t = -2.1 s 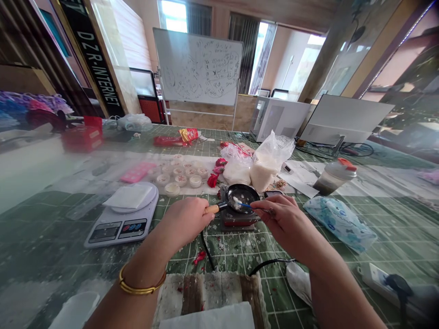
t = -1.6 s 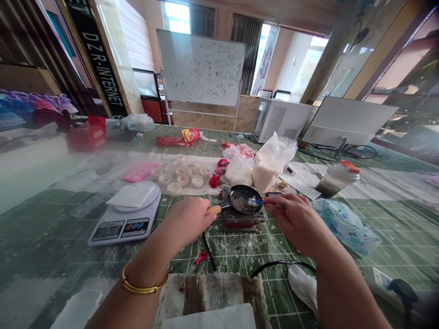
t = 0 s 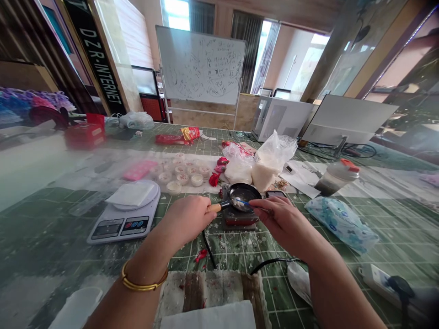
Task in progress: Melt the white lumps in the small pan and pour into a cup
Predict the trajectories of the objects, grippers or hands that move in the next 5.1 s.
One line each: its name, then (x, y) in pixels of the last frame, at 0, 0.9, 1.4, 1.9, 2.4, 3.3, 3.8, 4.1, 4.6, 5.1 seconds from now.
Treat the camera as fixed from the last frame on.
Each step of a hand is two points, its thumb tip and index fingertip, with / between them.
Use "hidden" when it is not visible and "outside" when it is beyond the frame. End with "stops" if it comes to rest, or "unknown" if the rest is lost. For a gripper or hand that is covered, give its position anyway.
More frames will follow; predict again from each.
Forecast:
thin blue-tipped stirring spoon: (255, 207) (272, 207) (257, 208) (272, 207) (261, 211) (268, 211) (261, 203) (257, 207) (267, 212) (262, 204)
right hand: (262, 210)/(253, 205) (268, 207)/(260, 204) (263, 210)/(253, 205) (268, 209)/(262, 206) (267, 213)/(256, 207) stops

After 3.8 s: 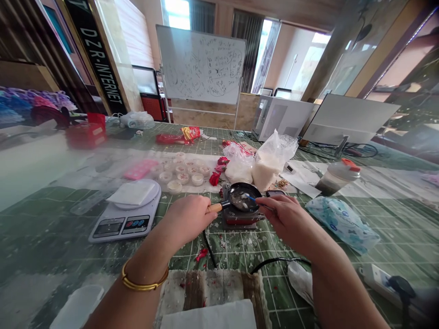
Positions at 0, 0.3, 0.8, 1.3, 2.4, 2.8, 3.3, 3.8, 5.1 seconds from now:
thin blue-tipped stirring spoon: (261, 203) (257, 207) (267, 212) (262, 203) (272, 206) (271, 210) (256, 205) (271, 209) (266, 202)

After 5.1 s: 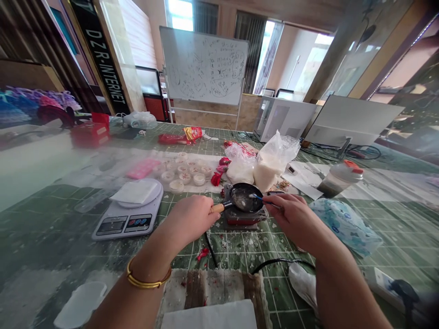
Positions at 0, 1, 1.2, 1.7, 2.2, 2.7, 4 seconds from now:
thin blue-tipped stirring spoon: (267, 202) (268, 202) (257, 208) (269, 206) (256, 205) (271, 209) (272, 190)
left hand: (218, 212)/(208, 220) (217, 212)/(206, 220) (217, 213)/(206, 220) (202, 197)/(195, 204) (208, 212)/(199, 215) (214, 214)/(202, 221) (223, 211)/(214, 221)
right hand: (268, 207)/(261, 203) (267, 207)/(260, 203) (265, 211)/(256, 206) (265, 208)/(258, 206) (263, 209)/(255, 205) (266, 209)/(258, 206) (275, 185)/(273, 188)

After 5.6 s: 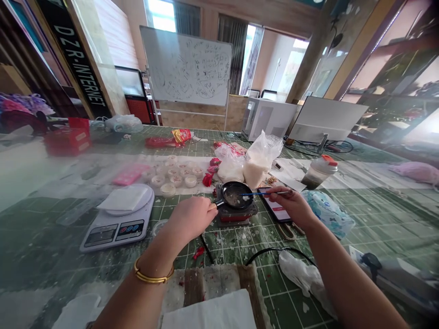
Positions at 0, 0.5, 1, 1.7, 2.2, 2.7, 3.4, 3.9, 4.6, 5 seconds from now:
thin blue-tipped stirring spoon: (266, 194) (270, 196) (254, 201) (247, 195) (259, 192) (261, 191) (256, 194) (255, 194) (254, 193) (251, 198)
right hand: (272, 196)/(269, 192) (275, 198)/(270, 196) (255, 198)/(249, 199) (253, 194)/(246, 194) (261, 190)/(254, 192) (261, 191)/(254, 195) (259, 193)/(252, 197) (257, 193)/(251, 196) (255, 194)/(248, 193) (253, 197)/(246, 198)

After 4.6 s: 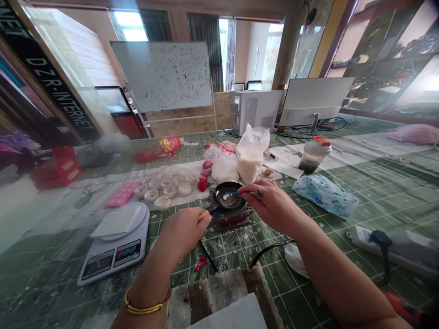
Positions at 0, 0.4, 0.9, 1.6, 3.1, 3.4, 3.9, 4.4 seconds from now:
right hand: (243, 194)/(237, 194) (242, 198)/(236, 200) (249, 196)/(244, 200) (249, 196)/(245, 200) (243, 197)/(238, 198) (241, 200)/(235, 199) (243, 195)/(238, 195) (246, 199)/(240, 201)

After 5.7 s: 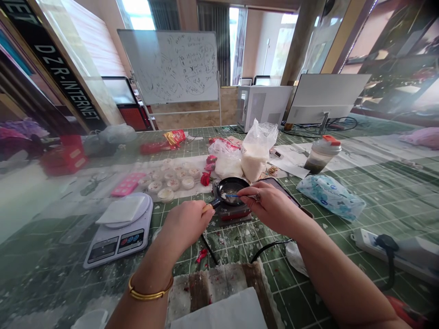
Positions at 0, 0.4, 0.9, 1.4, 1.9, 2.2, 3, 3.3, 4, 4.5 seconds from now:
thin blue-tipped stirring spoon: (242, 196) (244, 193) (243, 193) (246, 193) (249, 191) (252, 192) (241, 191) (245, 193) (247, 194) (250, 187)
right hand: (245, 197)/(238, 196) (246, 195)/(238, 193) (245, 195)/(237, 193) (250, 194)/(242, 193) (251, 192)/(245, 191) (253, 194)/(246, 194) (248, 193)/(241, 191) (250, 194)/(243, 193) (250, 196)/(242, 195) (253, 190)/(246, 188)

